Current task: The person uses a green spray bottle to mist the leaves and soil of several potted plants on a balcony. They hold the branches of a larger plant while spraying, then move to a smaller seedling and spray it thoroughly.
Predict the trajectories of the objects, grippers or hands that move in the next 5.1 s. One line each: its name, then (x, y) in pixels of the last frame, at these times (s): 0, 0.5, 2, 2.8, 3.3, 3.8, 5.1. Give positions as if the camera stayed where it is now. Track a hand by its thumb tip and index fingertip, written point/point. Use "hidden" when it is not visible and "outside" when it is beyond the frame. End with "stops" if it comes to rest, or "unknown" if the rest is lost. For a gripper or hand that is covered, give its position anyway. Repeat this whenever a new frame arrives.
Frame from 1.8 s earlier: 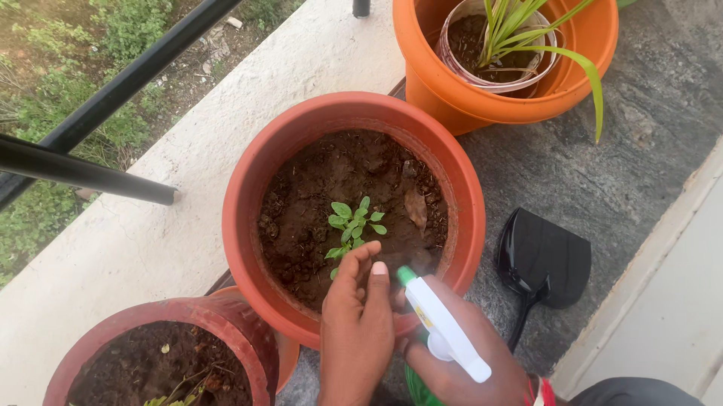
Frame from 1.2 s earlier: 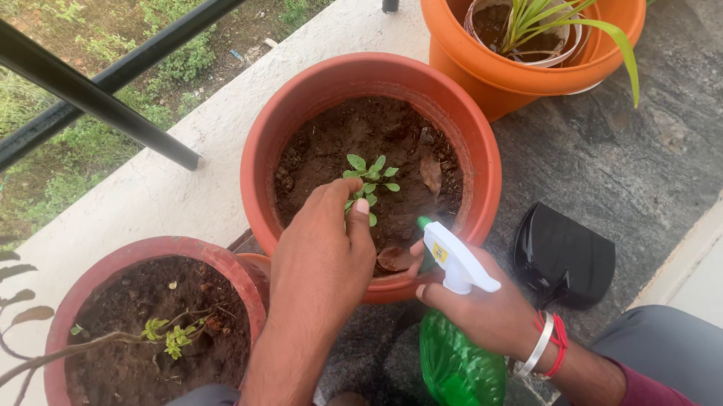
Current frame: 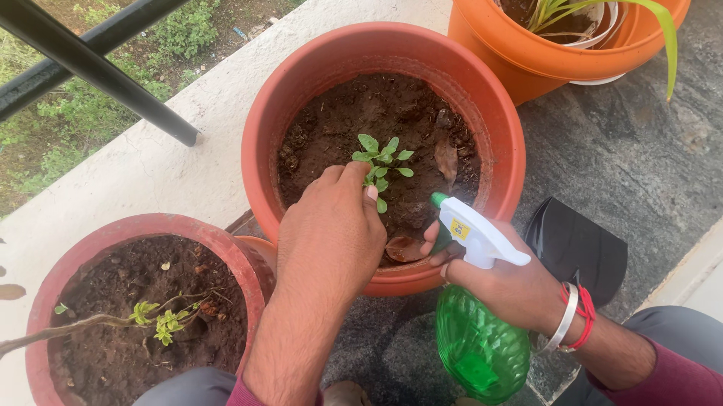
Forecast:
green spray bottle with white trigger head: (477, 295) (470, 288) (459, 269) (457, 264) (467, 299) (454, 263) (451, 275)
left hand: (367, 192)/(360, 171) (383, 185)/(375, 164) (467, 167)/(468, 193) (430, 149)/(464, 173) (424, 136)/(479, 168) (410, 140)/(453, 171) (351, 89)/(387, 93)
right hand: (449, 271)/(429, 244) (447, 273)/(425, 238) (458, 258)/(440, 185) (447, 278)/(427, 249) (480, 335)/(428, 305) (460, 295)/(424, 244) (432, 282)/(423, 188)

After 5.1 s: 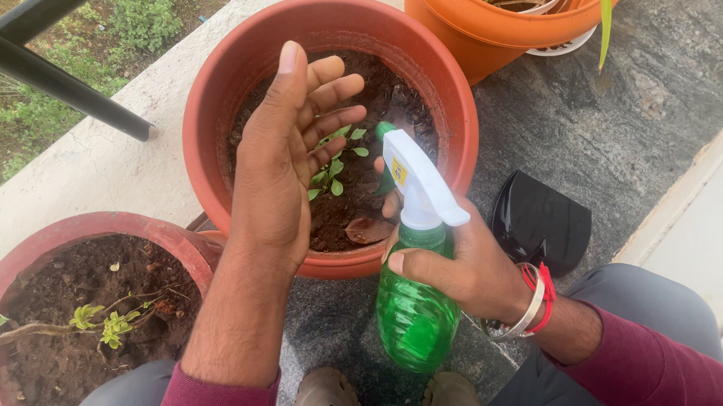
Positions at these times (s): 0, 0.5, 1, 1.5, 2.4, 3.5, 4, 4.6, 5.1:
green spray bottle with white trigger head: (419, 255) (421, 269) (417, 279) (427, 279) (430, 281) (435, 279) (436, 282) (443, 303) (449, 302)
left hand: (288, 59)/(341, 68) (221, 40)/(278, 43) (240, 46)/(288, 44) (246, 44)/(295, 49) (262, 55)/(305, 58) (265, 54)/(309, 59) unknown
right hand: (399, 263)/(388, 169) (402, 262)/(383, 206) (388, 267)/(378, 223) (402, 256)/(380, 227) (404, 263)/(393, 239) (405, 264)/(394, 236) (412, 267)/(394, 238) (404, 294)/(380, 259) (412, 293)/(391, 263)

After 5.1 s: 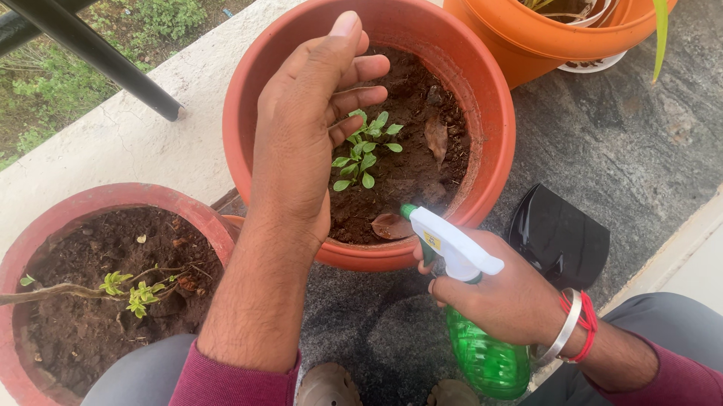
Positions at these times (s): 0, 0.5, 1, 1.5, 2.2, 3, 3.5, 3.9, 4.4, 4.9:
green spray bottle with white trigger head: (474, 302) (479, 296) (488, 291) (503, 275) (514, 256) (504, 265) (488, 285) (490, 286) (501, 274) (509, 258)
right hand: (437, 291)/(416, 259) (445, 285)/(428, 260) (452, 279)/(434, 250) (469, 264)/(451, 239) (477, 240)/(462, 217) (464, 255)/(450, 232) (454, 275)/(437, 250) (452, 272)/(436, 251) (461, 258)/(445, 235) (469, 239)/(458, 226)

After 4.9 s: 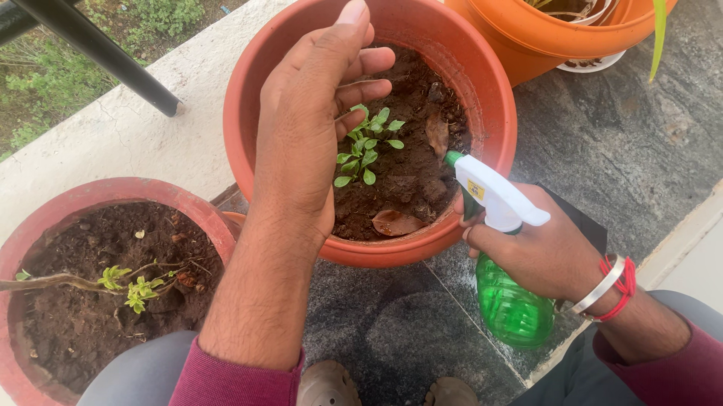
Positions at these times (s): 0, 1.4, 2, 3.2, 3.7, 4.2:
green spray bottle with white trigger head: (508, 254) (494, 253) (491, 280) (510, 253) (509, 243) (510, 249)
left hand: (348, 23)/(375, 39) (332, 26)/(360, 40) (338, 28)/(363, 44) (344, 26)/(368, 44) stops
right hand: (468, 235)/(457, 222) (455, 241)/(442, 221) (441, 266)/(433, 252) (468, 234)/(461, 221) (472, 223)/(462, 210) (466, 231)/(458, 216)

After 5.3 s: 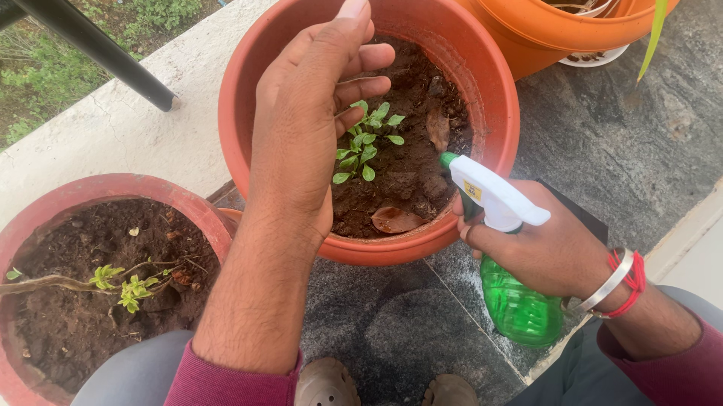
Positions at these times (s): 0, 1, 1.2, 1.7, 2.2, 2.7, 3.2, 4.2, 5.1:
green spray bottle with white trigger head: (513, 253) (499, 255) (497, 257) (496, 266) (488, 285) (484, 284) (501, 254) (479, 249) (474, 238)
left hand: (350, 20)/(376, 35) (351, 52)/(365, 59) (351, 57)/(362, 73) (350, 58)/(361, 74) (321, 59)/(322, 67) (319, 57)/(322, 65) (322, 52)/(327, 63) (327, 57)/(331, 63) (508, 215)/(448, 140)
right hand: (463, 235)/(453, 223) (456, 237)/(445, 223) (455, 241)/(445, 230) (450, 250)/(442, 238) (440, 272)/(420, 257) (437, 269)/(416, 247) (455, 232)/(444, 220) (437, 226)/(424, 205) (521, 185)/(459, 135)

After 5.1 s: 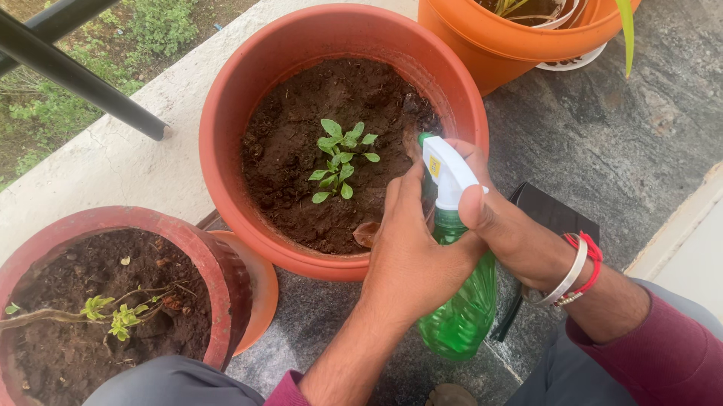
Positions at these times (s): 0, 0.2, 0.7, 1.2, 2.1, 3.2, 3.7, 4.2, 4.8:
green spray bottle with white trigger head: (454, 250) (423, 257) (299, 252) (297, 256) (322, 273) (298, 257) (276, 267) (276, 281) (324, 262)
left hand: (484, 226)/(425, 156) (446, 218)/(420, 176) (349, 189)/(324, 189) (344, 195)/(316, 199) (380, 210)/(362, 211) (341, 191)/(317, 191) (326, 206)/(301, 207) (331, 227)/(310, 216) (369, 206)/(353, 196)
right hand: (486, 199)/(437, 150) (493, 208)/(418, 163) (435, 179)/(429, 163) (433, 166)/(432, 154) (424, 167)/(426, 155) stops

